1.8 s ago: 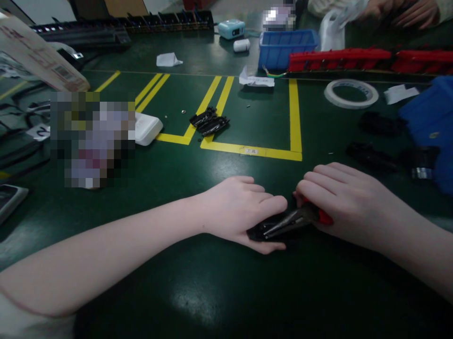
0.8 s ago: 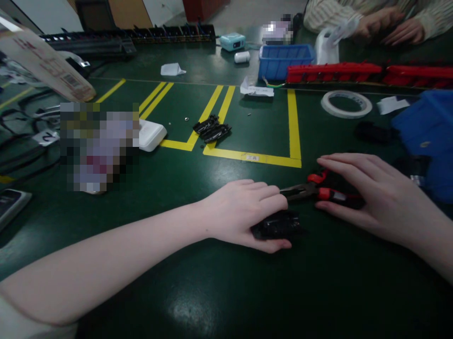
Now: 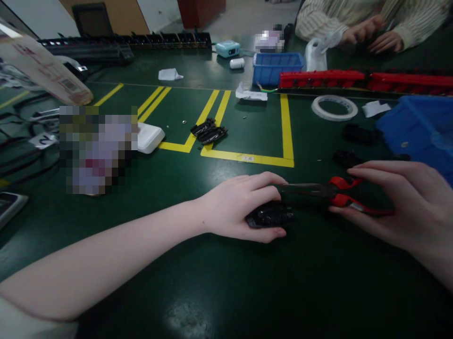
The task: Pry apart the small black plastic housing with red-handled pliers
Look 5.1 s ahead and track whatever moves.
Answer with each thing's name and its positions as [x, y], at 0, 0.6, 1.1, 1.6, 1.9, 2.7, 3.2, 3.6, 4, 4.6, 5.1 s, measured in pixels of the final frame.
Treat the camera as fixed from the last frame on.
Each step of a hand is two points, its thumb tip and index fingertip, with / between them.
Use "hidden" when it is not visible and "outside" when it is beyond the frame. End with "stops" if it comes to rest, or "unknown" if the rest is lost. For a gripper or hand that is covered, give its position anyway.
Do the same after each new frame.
red-handled needle-nose pliers: [336, 192] [330, 219] [323, 224] [326, 224] [325, 223] [322, 223] [323, 222] [323, 221] [324, 222] [329, 219] [326, 222]
left hand: [285, 240]/[280, 210] [282, 243]/[277, 212] [280, 241]/[277, 211] [283, 245]/[277, 213] [283, 245]/[277, 212] [282, 243]/[274, 214] [282, 243]/[273, 214] [282, 243]/[275, 214] [281, 244]/[274, 213] [283, 248]/[274, 219] [282, 247]/[275, 218]
right hand: [334, 201]/[349, 172] [327, 225]/[330, 199] [324, 228]/[326, 202] [324, 230]/[324, 195] [325, 232]/[329, 201] [334, 226]/[329, 199] [334, 230]/[328, 201] [336, 226]/[326, 199] [337, 225]/[328, 201] [340, 218]/[332, 197] [340, 223]/[329, 200]

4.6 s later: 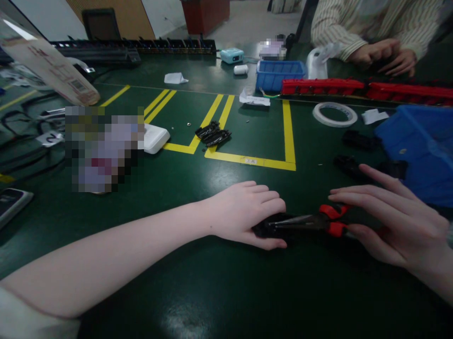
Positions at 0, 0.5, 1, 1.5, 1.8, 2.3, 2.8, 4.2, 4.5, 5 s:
right hand: [341, 221]/[333, 200] [341, 226]/[330, 203] [339, 228]/[329, 205] [343, 227]/[329, 205] [339, 227]/[328, 204] [342, 229]/[327, 204] [345, 231]/[329, 205] [340, 227]/[326, 204] [341, 228]/[327, 211] [339, 220]/[329, 204]

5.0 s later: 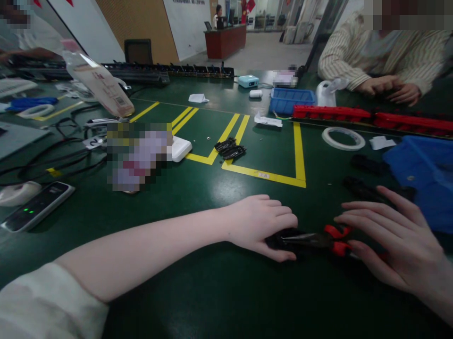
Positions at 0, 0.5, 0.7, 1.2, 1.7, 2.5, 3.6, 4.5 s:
red-handled needle-nose pliers: [335, 241] [333, 238] [334, 233] [336, 233] [331, 233] [334, 233] [331, 233] [341, 206]
small black plastic housing: [285, 239] [284, 240] [285, 235] [280, 219] [280, 219] [284, 213] [282, 214] [281, 207]
left hand: [293, 264]/[287, 234] [295, 265]/[287, 233] [296, 261]/[287, 230] [291, 235]/[283, 213] [294, 234]/[281, 213] [292, 229]/[287, 206] [293, 236]/[300, 204] [291, 226]/[300, 199]
right hand: [348, 239]/[337, 222] [335, 249]/[331, 215] [332, 237]/[333, 209] [333, 240]/[335, 215] [331, 241]/[332, 219] [330, 245]/[332, 223] [329, 246]/[332, 224] [338, 213]/[350, 196]

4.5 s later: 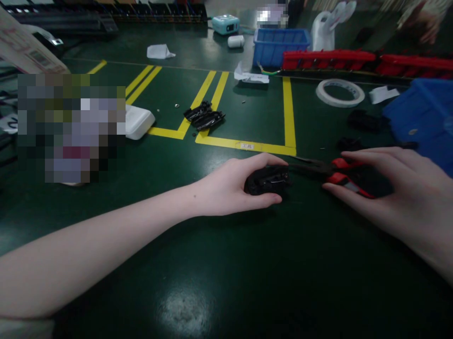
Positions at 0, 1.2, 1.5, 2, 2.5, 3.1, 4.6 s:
small black plastic housing: [268, 181] [283, 208] [283, 208] [283, 210] stops
left hand: [279, 201]/[290, 168] [299, 231]/[307, 201] [297, 228]/[306, 200] [292, 225]/[302, 203] [292, 227]/[300, 206] [296, 230]/[295, 209] [286, 223]/[293, 189]
right hand: [332, 180]/[347, 159] [307, 221]/[303, 218] [304, 217]/[304, 217] [299, 218]/[300, 223] [297, 218]/[296, 219] [294, 219]/[292, 220] [349, 201]/[373, 157]

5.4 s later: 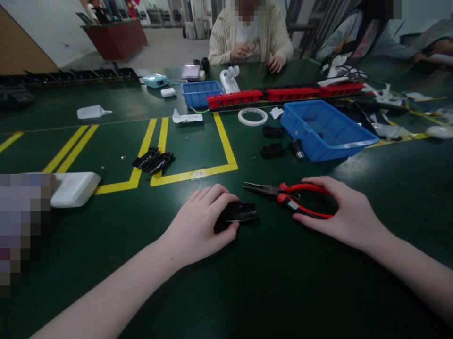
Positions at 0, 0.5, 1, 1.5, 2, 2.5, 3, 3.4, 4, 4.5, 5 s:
red-handled needle-nose pliers: [282, 194] [290, 212] [286, 219] [284, 218] [291, 215] [298, 220] [298, 221] [298, 221] [296, 220] [293, 229] [294, 226]
left hand: [235, 223]/[239, 204] [237, 224]/[243, 205] [238, 227]/[246, 206] [239, 228]/[245, 208] [241, 232]/[242, 211] [239, 227]/[244, 209] [240, 228]/[243, 210] [239, 227]/[242, 209] [241, 228]/[243, 210] [242, 231]/[245, 211] [243, 232]/[244, 212]
right hand: [295, 213]/[301, 183] [306, 230]/[301, 196] [305, 242]/[297, 203] [303, 240]/[296, 204] [309, 238]/[301, 203] [316, 242]/[307, 202] [319, 243]/[307, 202] [317, 243]/[307, 201] [312, 242]/[306, 202] [310, 250]/[303, 210] [312, 248]/[304, 210]

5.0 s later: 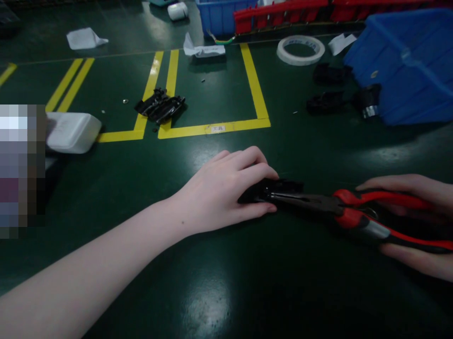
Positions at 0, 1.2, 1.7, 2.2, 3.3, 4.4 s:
red-handled needle-nose pliers: [346, 208] [356, 205] stops
small black plastic housing: [270, 192] [271, 193] [272, 196] [279, 198] [282, 192] [280, 192]
left hand: [272, 206]/[276, 182] [269, 204]/[277, 183] [270, 204]/[280, 185] [269, 198]/[278, 192] [272, 195]/[276, 191] [268, 194]/[279, 189]
right hand: [368, 238]/[361, 189] [381, 240]/[366, 189] unknown

